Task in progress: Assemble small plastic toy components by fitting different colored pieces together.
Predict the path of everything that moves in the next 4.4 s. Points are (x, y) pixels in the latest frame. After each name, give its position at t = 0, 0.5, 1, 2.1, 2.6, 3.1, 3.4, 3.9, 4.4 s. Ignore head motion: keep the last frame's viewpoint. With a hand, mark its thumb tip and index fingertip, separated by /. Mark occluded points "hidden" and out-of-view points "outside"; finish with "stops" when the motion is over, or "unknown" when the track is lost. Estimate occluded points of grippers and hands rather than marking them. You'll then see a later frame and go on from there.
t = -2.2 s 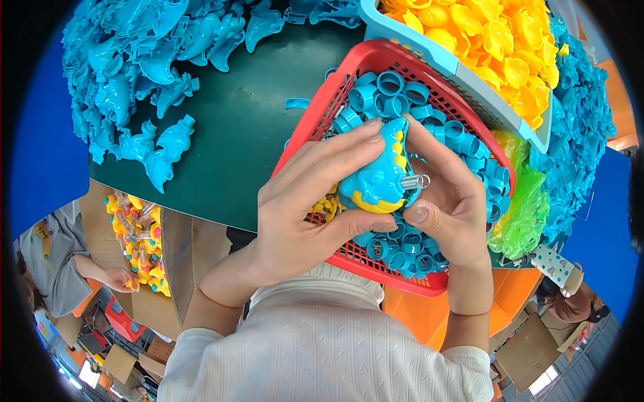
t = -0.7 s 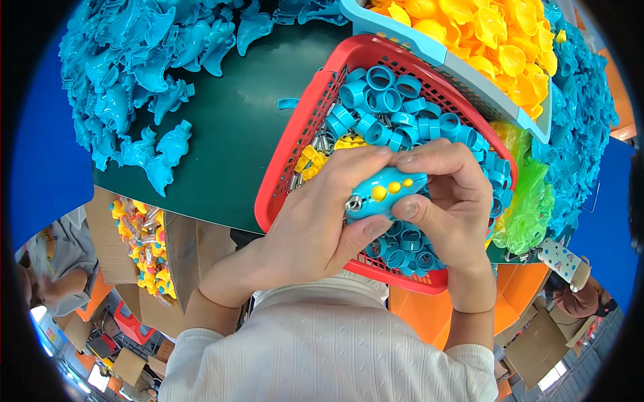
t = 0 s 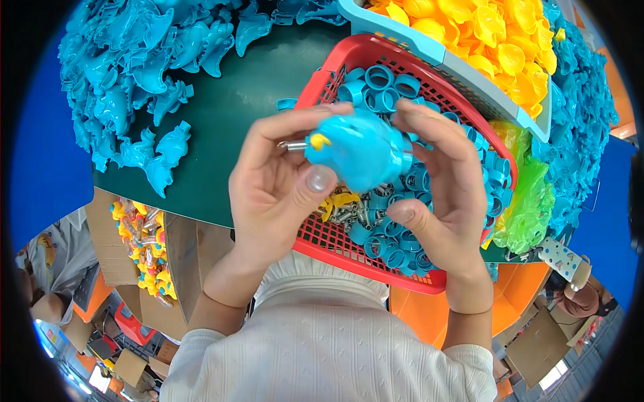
blue and yellow dinosaur toy: (358, 151) (357, 191) (368, 184) (368, 190) (325, 197) (338, 184) (338, 186) (344, 181) (583, 278)
blue plastic ring: hidden hidden hidden hidden hidden (408, 182) (395, 188) (398, 178) hidden
left hand: (351, 188)/(333, 112) (364, 242)/(365, 157) (374, 244)/(337, 111) (384, 243)/(373, 136) (351, 251)/(309, 137) (363, 210)/(337, 139) (360, 208)/(337, 139) (371, 224)/(339, 128) (250, 175)/(255, 113)
right hand: (386, 200)/(411, 135) (388, 229)/(402, 168) (426, 189)/(409, 149) (416, 202)/(413, 143) (405, 166)/(406, 137) (397, 206)/(402, 159) (390, 212)/(395, 164) (389, 206)/(394, 154) (566, 305)/(573, 291)

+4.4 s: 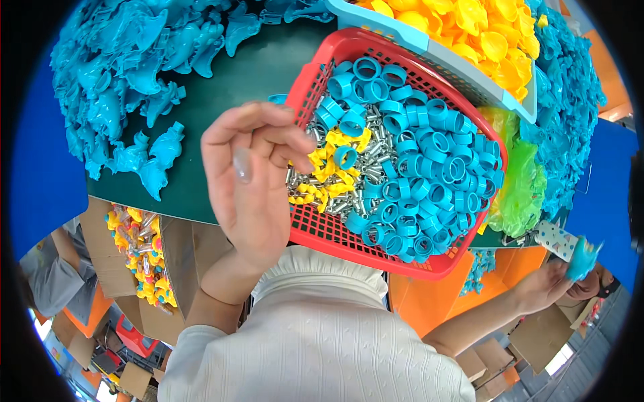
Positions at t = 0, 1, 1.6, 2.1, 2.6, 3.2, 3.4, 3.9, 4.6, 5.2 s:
blue dinosaur shell half: hidden hidden hidden hidden (239, 112) (213, 99) (195, 142) (334, 116) (348, 152) (360, 175)
blue dinosaur shell half: (166, 146) (166, 146) (166, 146) (174, 134) (207, 116) stops
blue dinosaur shell half: (153, 178) (153, 178) (153, 178) (159, 167) (211, 166) stops
blue dinosaur shell half: (130, 156) (130, 156) (130, 156) (138, 147) (180, 127) (178, 128) stops
left hand: (250, 159)/(253, 102) (315, 173)/(308, 189) (244, 191)/(232, 200) (175, 154)/(142, 137) (216, 142)/(187, 116) (213, 93)/(198, 62) (170, 113)/(162, 103) (342, 140)/(307, 71) (367, 176)/(344, 105) (383, 206)/(372, 128)
right hand: (567, 287)/(573, 273) (366, 166)/(356, 146) (368, 163)/(358, 143) (369, 180)/(365, 168) (371, 181)/(361, 169) (370, 160)/(368, 150) (372, 170)/(373, 163) (369, 203)/(367, 190) (437, 136)/(432, 127) (427, 132)/(429, 141)

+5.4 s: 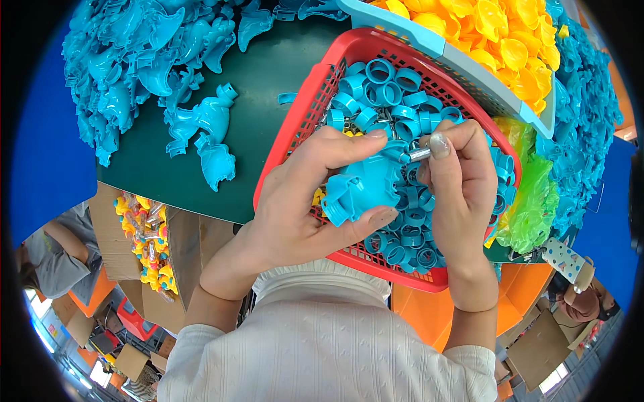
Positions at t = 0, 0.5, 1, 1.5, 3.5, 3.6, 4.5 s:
blue dinosaur shell half: (364, 185) (350, 178) (336, 173) (312, 176) (343, 175) (344, 175) (339, 134)
small metal spring: (419, 154) (409, 161) (391, 165) (366, 185) (362, 114) (362, 115) (389, 101)
left hand: (384, 216)/(379, 139) (361, 200)/(357, 133) (332, 167)/(344, 122) (348, 174)/(327, 144) (375, 225)/(324, 128) (375, 225)/(325, 130) (351, 171)/(324, 79)
right hand: (431, 143)/(436, 152) (411, 172)/(413, 147) (388, 183)/(397, 160) (368, 208)/(385, 200) (388, 172)/(397, 157) (386, 173)/(394, 158) (508, 141)/(512, 121)

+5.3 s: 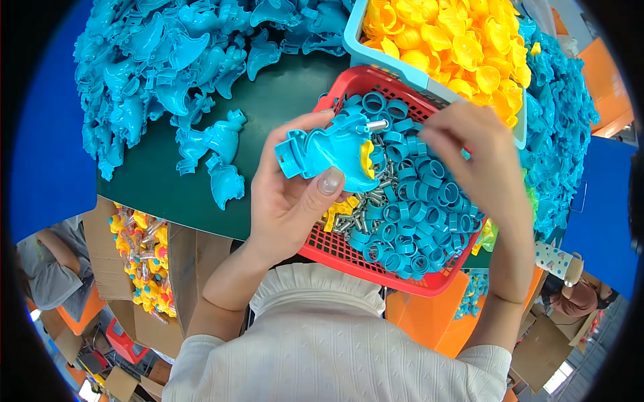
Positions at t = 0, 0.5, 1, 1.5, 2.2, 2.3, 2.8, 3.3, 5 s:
blue dinosaur shell half: (332, 153) (342, 162) (340, 162) (341, 164) (301, 149) (302, 149) (304, 157) (288, 159) (365, 191)
small metal spring: (376, 126) (386, 138) (385, 142) (389, 140) (337, 107) (339, 109) (349, 119) (336, 119) hidden
small yellow spike strip: (367, 159) (375, 170) (373, 174) (375, 172) (332, 148) (335, 149) (342, 159) (324, 161) (390, 210)
left hand: (343, 179)/(326, 115) (353, 189)/(334, 124) (351, 190)/(335, 123) (347, 187)/(331, 124) (264, 156)/(280, 106) (263, 152)/(280, 107) (256, 165)/(279, 112) (216, 171)/(270, 115) (350, 203)/(361, 154)
right hand: (435, 131)/(440, 124) (414, 153)/(414, 147) (488, 140)/(487, 128) (527, 151)/(529, 138) (367, 191)/(364, 182) (356, 189)/(356, 182) (365, 195)/(357, 181) (390, 146)/(387, 131) (406, 170)/(402, 151)

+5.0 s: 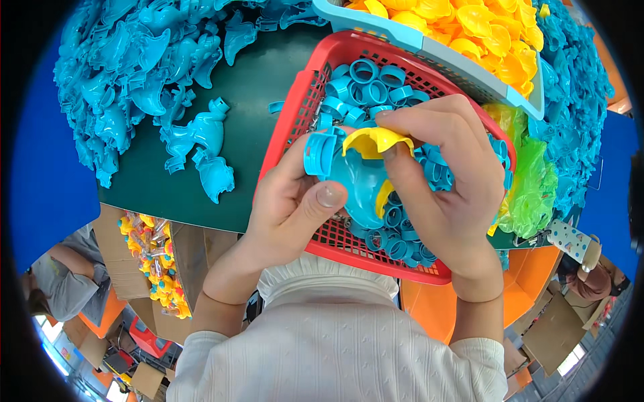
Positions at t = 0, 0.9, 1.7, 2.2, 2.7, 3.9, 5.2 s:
blue dinosaur shell half: (352, 176) (354, 179) (324, 145) (349, 167) (349, 163) (333, 151) (348, 160)
small metal spring: hidden hidden (381, 108) (342, 131) (326, 139) (333, 138) (377, 175)
small yellow spike strip: (383, 198) (382, 199) (365, 145) (370, 153) (364, 144) (352, 116) (371, 135)
yellow curved belly piece: (376, 142) (366, 147) (328, 108) (316, 164) (316, 173) (343, 176) (353, 194)
blue dinosaur shell half: hidden hidden hidden hidden hidden (401, 131) (388, 148)
left hand: (333, 193)/(346, 133) (341, 183)/(349, 136) (302, 157)/(302, 94) (334, 185)/(339, 111) (348, 193)/(336, 128) (352, 204)/(339, 107) (366, 213)/(350, 133)
right hand: (403, 147)/(393, 125) (399, 157)/(389, 141) (412, 145)/(407, 106) (506, 133)/(504, 117) (566, 136)/(572, 128) (402, 175)/(406, 83) (383, 220)/(391, 99)

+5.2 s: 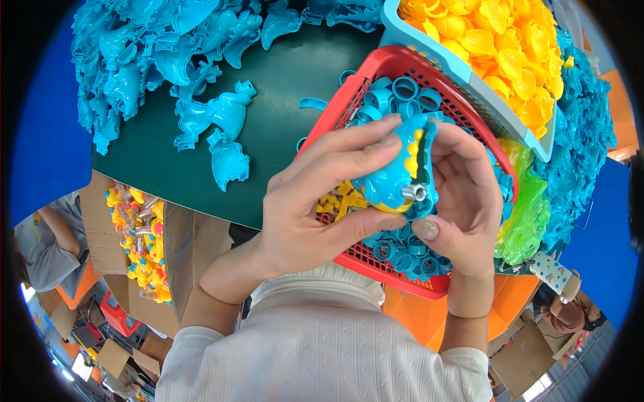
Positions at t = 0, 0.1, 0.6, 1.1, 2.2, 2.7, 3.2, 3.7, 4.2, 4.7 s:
blue dinosaur shell half: (387, 173) (383, 166) (387, 169) (387, 166) (392, 175) (397, 171) (405, 171) (406, 198) (382, 183) (381, 202)
small metal spring: (414, 192) (405, 178) (416, 190) (418, 185) (423, 192) (421, 190) (416, 177) (384, 202) (327, 162) hidden
small yellow spike strip: (414, 154) (406, 143) (414, 153) (413, 147) (417, 158) (415, 153) (427, 158) (419, 190) (379, 159) hidden
blue dinosaur shell half: (428, 169) (431, 176) (430, 163) (430, 159) (429, 168) (422, 169) (424, 179) (405, 172) (389, 145) (383, 172)
left hand: (393, 225)/(398, 148) (394, 223)/(393, 141) (392, 222)/(400, 146) (388, 225)/(392, 142) (392, 232)/(399, 154) (393, 225)/(402, 157) (410, 239)/(415, 125) (406, 219)/(408, 137) (392, 219)/(379, 119) (397, 239)/(401, 146)
right hand: (413, 234)/(437, 124) (417, 236)/(440, 123) (415, 217)/(436, 116) (417, 215)/(433, 118) (416, 225)/(431, 122) (407, 227)/(425, 126) (399, 220)/(424, 118) (411, 206)/(423, 166) (402, 217)/(429, 130) (411, 232)/(436, 167)

